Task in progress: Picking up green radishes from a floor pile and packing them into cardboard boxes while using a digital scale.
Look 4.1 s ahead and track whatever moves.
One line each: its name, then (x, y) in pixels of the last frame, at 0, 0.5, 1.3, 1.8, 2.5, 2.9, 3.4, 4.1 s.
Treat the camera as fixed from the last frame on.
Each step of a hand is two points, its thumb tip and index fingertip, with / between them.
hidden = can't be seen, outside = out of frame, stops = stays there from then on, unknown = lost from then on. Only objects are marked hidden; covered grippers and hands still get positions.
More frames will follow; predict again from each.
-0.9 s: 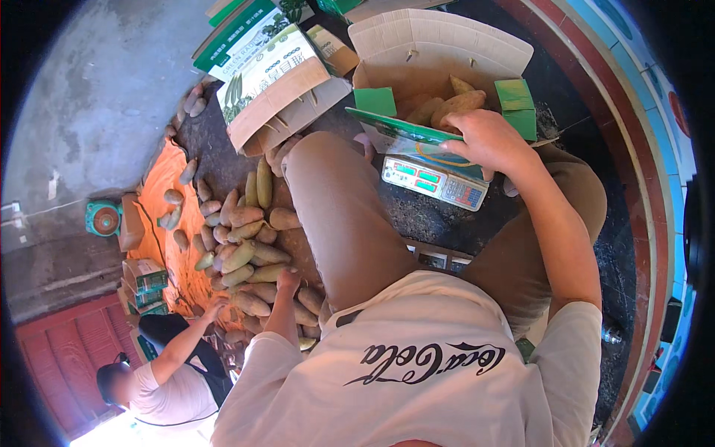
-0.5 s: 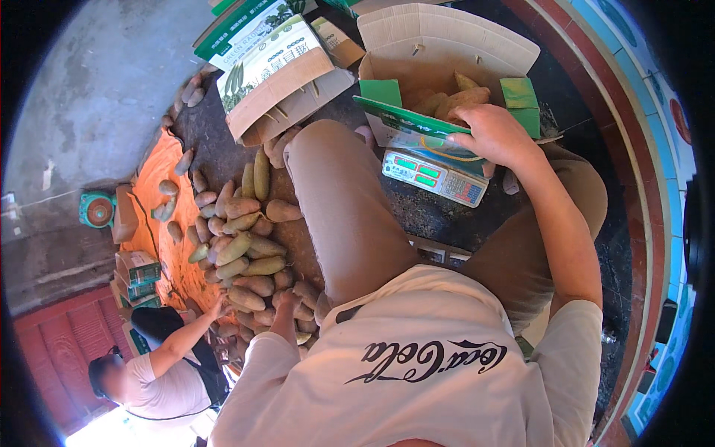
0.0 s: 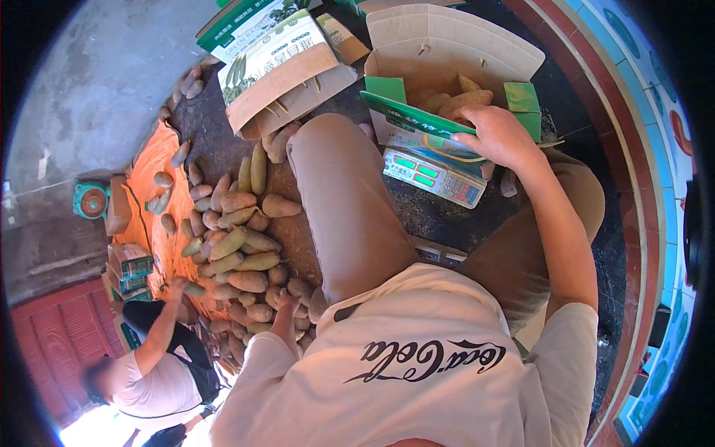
oblong brownish-green radish: hidden hidden hidden hidden hidden (277, 281) (273, 191) (408, 57)
left hand: (304, 298)/(287, 286) (288, 291)/(283, 297) (297, 304)/(298, 310) (298, 293)/(305, 296) (287, 285)/(292, 290) (284, 277)/(290, 281) (277, 204)/(288, 203) (376, 61)/(369, 42)
right hand: (461, 138)/(467, 119) (461, 137)/(472, 120) (461, 137)/(475, 123) (465, 136)/(478, 121) (463, 136)/(477, 122) (462, 137)/(474, 123) (454, 142)/(461, 122) (491, 92)/(494, 96)

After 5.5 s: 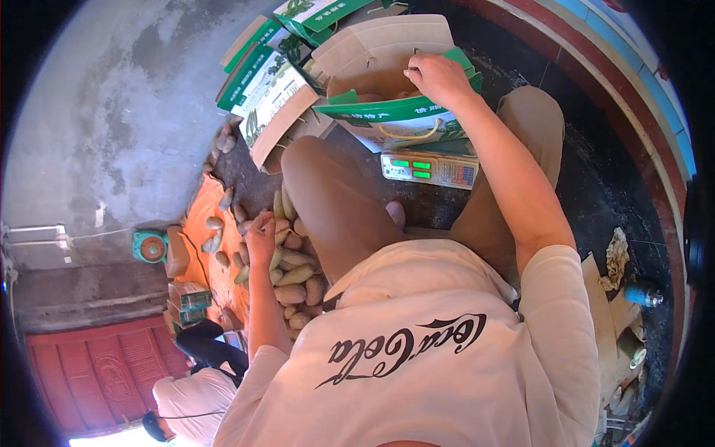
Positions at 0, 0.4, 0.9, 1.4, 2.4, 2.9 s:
open green and white cardboard box with radishes: (393, 89) (399, 92) (403, 86) (403, 86) (397, 89) (458, 87)
left hand: (274, 221)/(273, 215) (302, 223)/(301, 218) (305, 211)/(307, 205) (275, 174)/(276, 168) (358, 119)/(354, 112) (395, 103)/(392, 98)
right hand: (414, 73)/(421, 73) (430, 76)/(432, 73) (435, 7)/(439, 2) (460, 33)/(460, 30) (425, 44)/(426, 45) (516, 69)/(522, 69)

